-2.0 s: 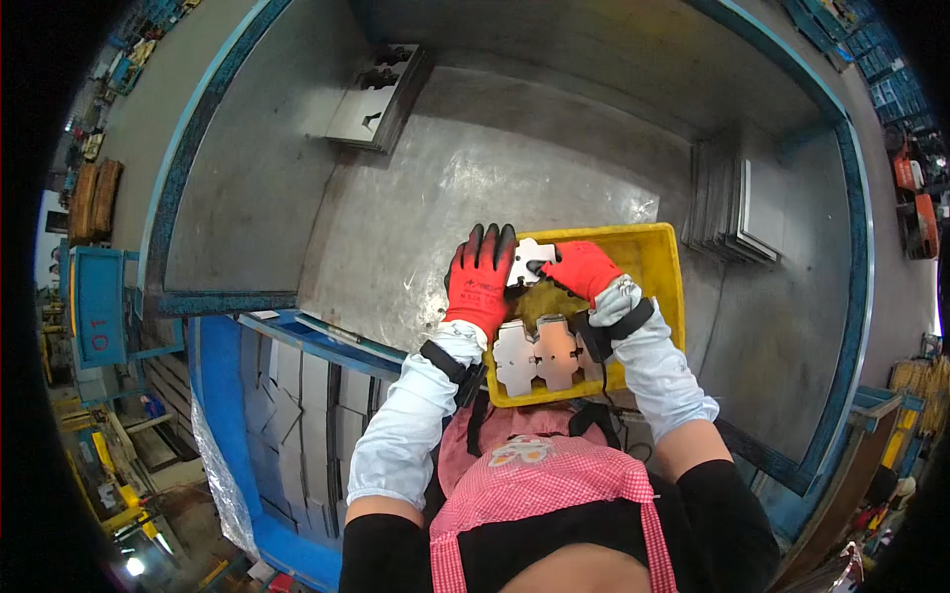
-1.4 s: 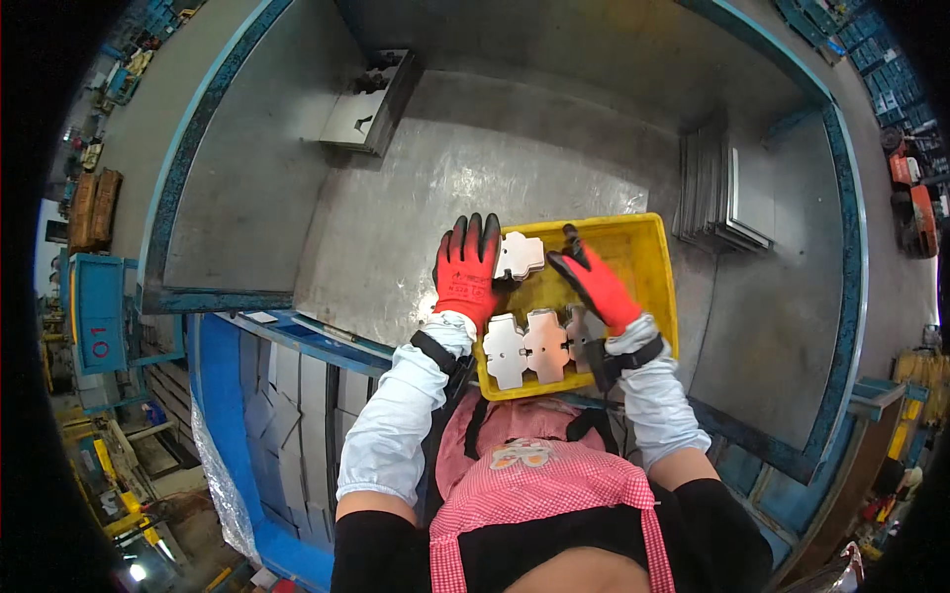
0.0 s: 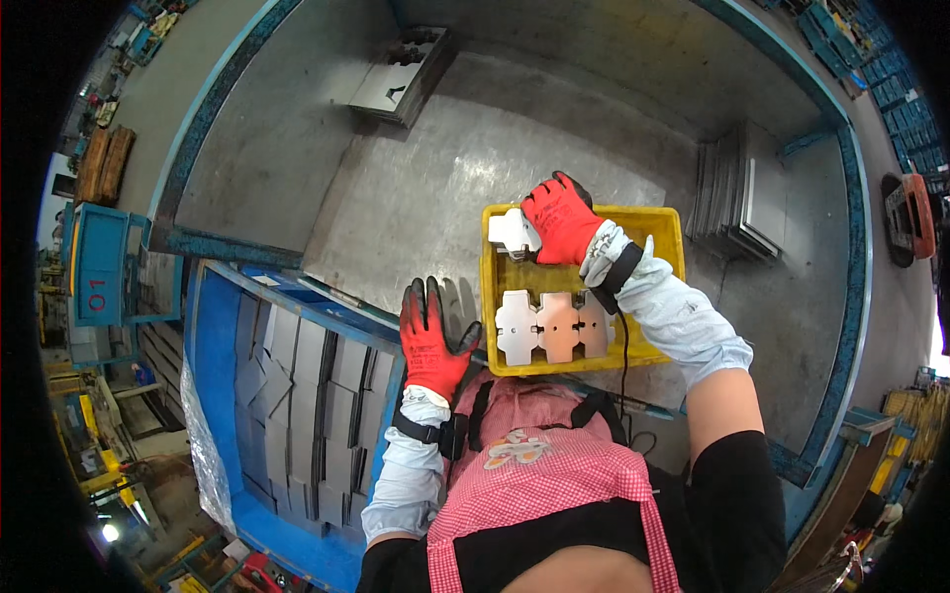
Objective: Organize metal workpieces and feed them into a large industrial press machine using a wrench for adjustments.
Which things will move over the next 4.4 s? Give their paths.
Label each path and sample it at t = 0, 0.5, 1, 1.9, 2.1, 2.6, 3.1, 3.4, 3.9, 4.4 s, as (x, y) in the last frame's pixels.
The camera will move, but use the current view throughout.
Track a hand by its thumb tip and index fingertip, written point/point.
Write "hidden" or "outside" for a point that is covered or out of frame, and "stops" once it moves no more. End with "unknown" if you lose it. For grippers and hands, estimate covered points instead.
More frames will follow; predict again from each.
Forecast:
small stack of stamped metal pieces: (522, 230) (538, 217) (597, 252) (585, 249) (586, 247) (586, 247) (584, 246) stops
right hand: (536, 252)/(534, 208) (555, 243)/(552, 192) (605, 271)/(608, 239) (584, 260)/(580, 233) (584, 249)/(578, 229) (587, 247)/(581, 230) (588, 264)/(583, 226) (587, 263)/(580, 231) (587, 268)/(585, 233) (579, 268)/(584, 233)

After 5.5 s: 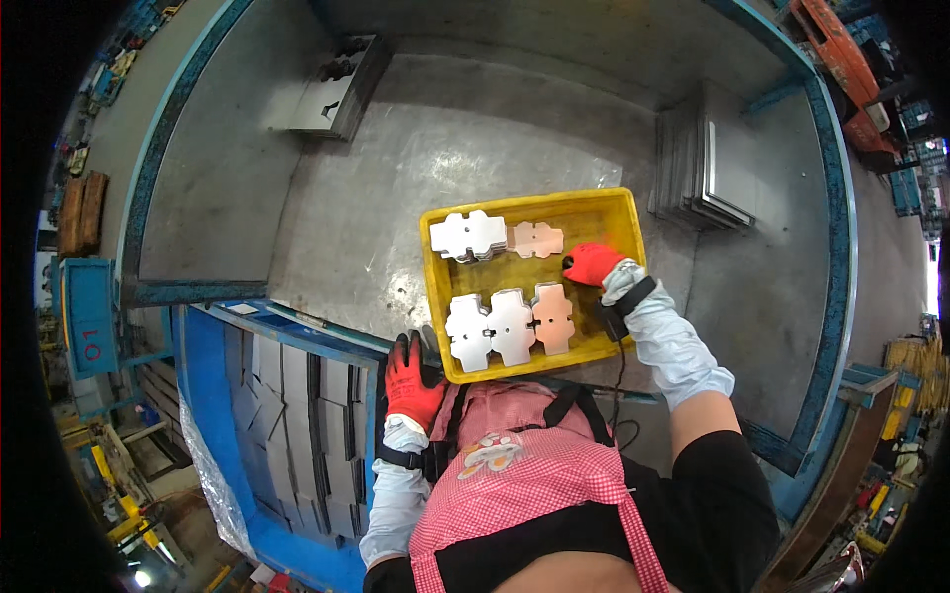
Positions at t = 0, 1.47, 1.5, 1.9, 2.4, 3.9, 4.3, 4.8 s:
left hand: (442, 379)/(414, 335) (496, 494)/(493, 498) (502, 498)/(500, 503) (535, 510)/(543, 506) (584, 470)/(590, 463) outside outside outside
right hand: (565, 269)/(572, 259) (467, 423)/(434, 413) (461, 424)/(431, 414) (404, 505)/(386, 504) (408, 572)/(398, 574) outside outside outside

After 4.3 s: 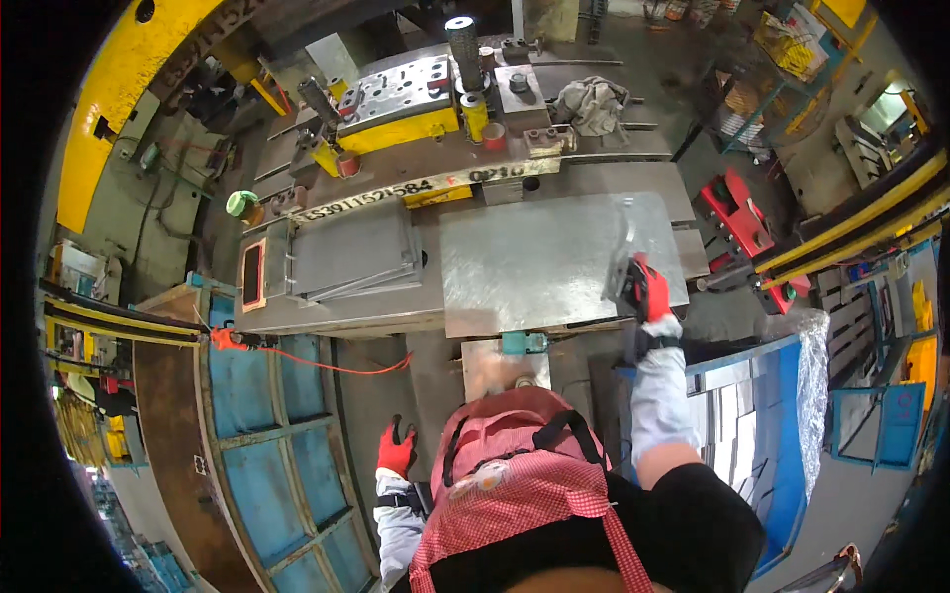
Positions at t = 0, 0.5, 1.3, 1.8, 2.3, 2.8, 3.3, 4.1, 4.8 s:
wrench-like metal tool with red handle: (625, 255) (428, 321) (450, 244) (428, 237) (398, 245) (423, 290) (429, 265) (426, 278) (426, 274)
rectangular metal sheet: (350, 246) (350, 246) (350, 246) (350, 246) (337, 261) (351, 285) (335, 266) (292, 238) (292, 238)
left hand: (410, 433)/(396, 420) (436, 307)/(444, 274) (365, 336)/(368, 313) (370, 340)/(376, 321) (344, 281)/(357, 267) (371, 318)/(380, 311) (389, 305)/(387, 290) (398, 113)/(375, 93) (380, 333)/(385, 324)
right hand: (636, 269)/(637, 267) (497, 349)/(486, 326) (463, 306)/(467, 277) (453, 277)/(447, 248) (430, 287)/(433, 246) (464, 326)/(451, 288) (462, 305)/(456, 270) (455, 320)/(454, 286) (456, 314)/(452, 279)

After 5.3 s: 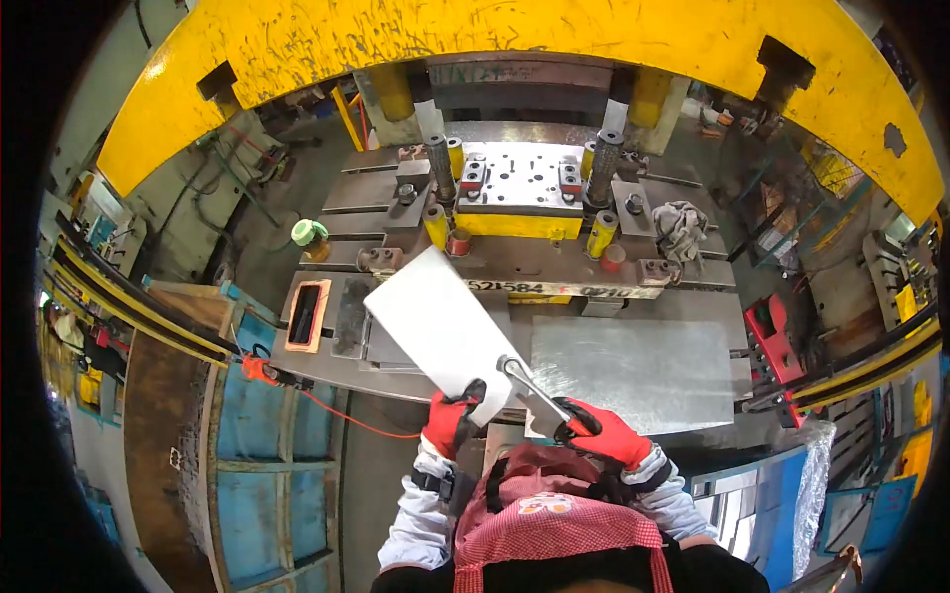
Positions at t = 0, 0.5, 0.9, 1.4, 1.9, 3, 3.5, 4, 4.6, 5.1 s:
wrench-like metal tool with red handle: (543, 396) (582, 305) (572, 286) (568, 286) (571, 281) (569, 284) (570, 282) (571, 285) (568, 285) (572, 296)
rectangular metal sheet: (442, 329) (539, 226) (528, 209) (524, 216) (506, 218) (503, 219) (507, 219) (510, 218) (506, 217) (510, 272)
left hand: (478, 402)/(483, 385) (511, 294)/(514, 264) (496, 273)/(519, 271) (495, 259)/(524, 271) (503, 259)/(526, 261) (504, 257)/(527, 262) (503, 256)/(532, 265) (500, 253)/(531, 262) (500, 256)/(524, 260) (497, 259)/(521, 257)
right hand: (572, 442)/(564, 400) (594, 366)/(587, 332) (587, 332)/(578, 335) (588, 328)/(574, 327) (595, 325)/(583, 319) (593, 327)/(583, 319) (594, 327)/(584, 311) (593, 326)/(582, 316) stops

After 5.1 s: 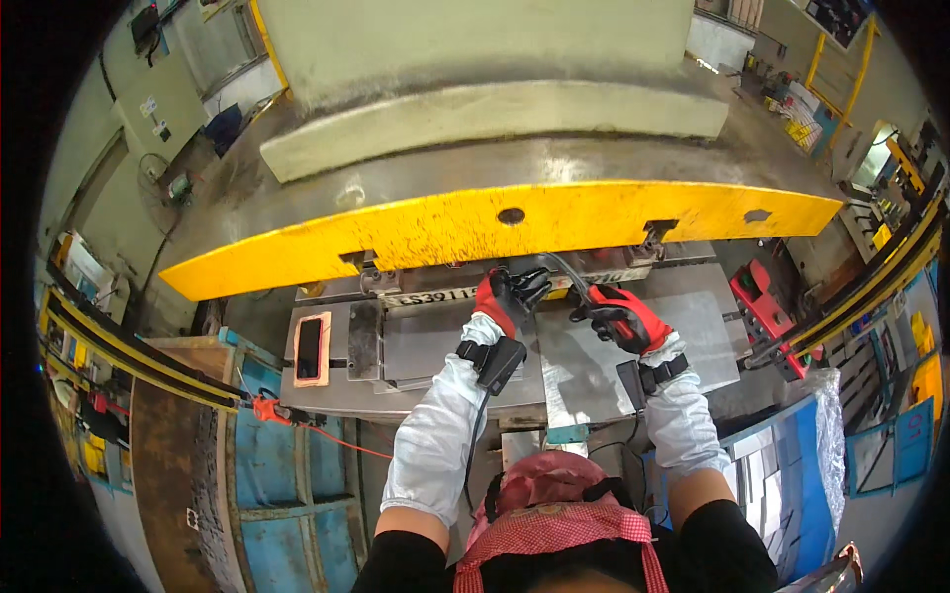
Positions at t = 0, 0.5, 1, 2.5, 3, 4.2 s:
wrench-like metal tool with red handle: (576, 282) (571, 275) (541, 187) (633, 344) (680, 348) (677, 345)
rectangular metal sheet: (520, 265) (512, 215) (519, 219) (510, 204) stops
left hand: (498, 263)/(520, 258) (506, 257)/(529, 261) (504, 259)/(525, 264) (498, 230)/(515, 229) (481, 348)/(481, 330) (451, 426)/(433, 402)
right hand: (596, 307)/(587, 304) (595, 324)/(582, 308) (553, 208)/(553, 217) (644, 377)/(637, 365) (674, 363)/(670, 365) (669, 363)/(669, 358)

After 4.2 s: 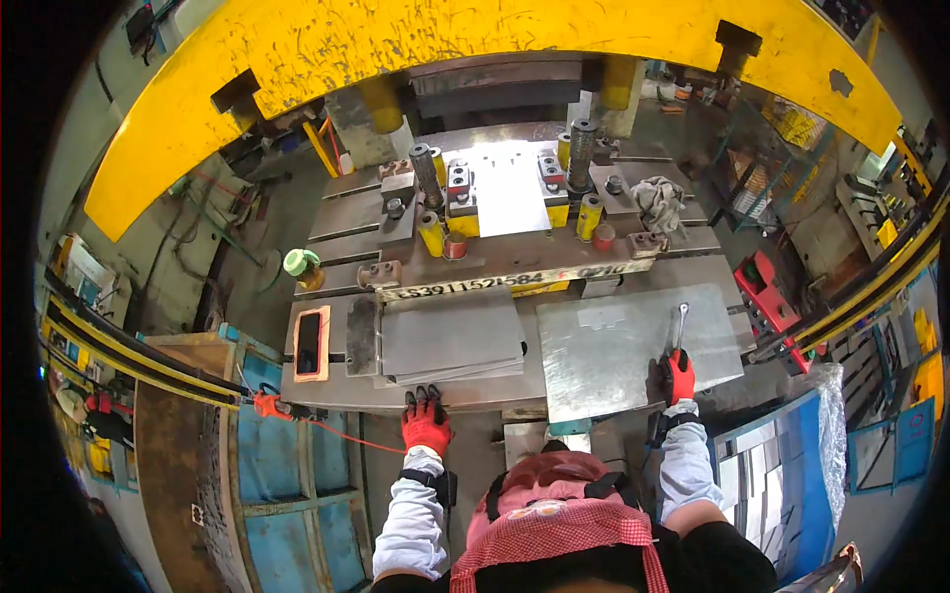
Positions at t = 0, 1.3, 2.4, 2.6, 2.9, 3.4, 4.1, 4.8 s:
wrench-like metal tool with red handle: (678, 338) (679, 330) (633, 336) (627, 315) (552, 362) (557, 218) (629, 227) (675, 341)
rectangular metal sheet: (511, 191) (511, 191) (442, 242) (475, 309) (518, 334) (528, 220) (510, 213) (512, 214)
left hand: (451, 422)/(432, 397) (476, 438)/(465, 435) (418, 281)/(417, 271) (416, 276)/(416, 266) (469, 281)/(483, 269) (460, 267)/(493, 273) (489, 259)/(514, 257) (489, 254)/(513, 255)
right hand: (670, 357)/(670, 352) (666, 364)/(674, 346) (649, 366)/(640, 354) (642, 365)/(641, 332) (604, 402)/(596, 346) (575, 255)/(562, 251) (615, 267)/(630, 241) (661, 362)/(678, 353)

